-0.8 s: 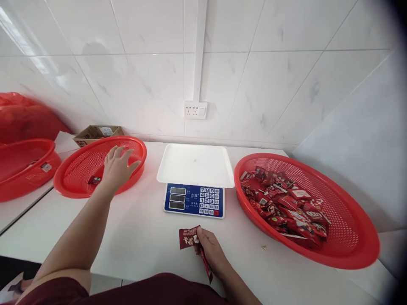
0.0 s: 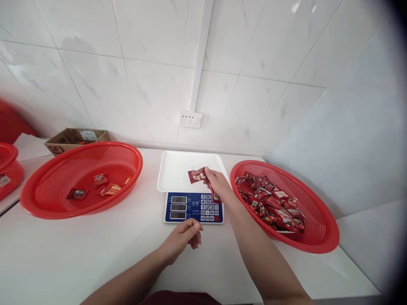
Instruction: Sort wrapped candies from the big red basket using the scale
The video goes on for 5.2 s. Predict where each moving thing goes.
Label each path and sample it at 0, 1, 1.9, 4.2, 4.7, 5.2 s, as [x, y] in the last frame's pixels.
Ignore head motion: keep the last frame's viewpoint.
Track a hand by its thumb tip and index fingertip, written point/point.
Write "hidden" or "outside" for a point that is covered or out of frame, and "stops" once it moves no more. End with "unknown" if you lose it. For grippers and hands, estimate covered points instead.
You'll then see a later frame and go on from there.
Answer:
dark red wrapped candy: [198, 175] [189, 173] stops
red candy with white label: [215, 194] [204, 181] stops
left hand: [200, 223]/[202, 232] [213, 245]/[211, 247] [213, 251]/[213, 251] [210, 259]/[213, 254] stops
right hand: [206, 169]/[202, 180] [270, 208]/[271, 199] [271, 198]/[271, 187] unknown

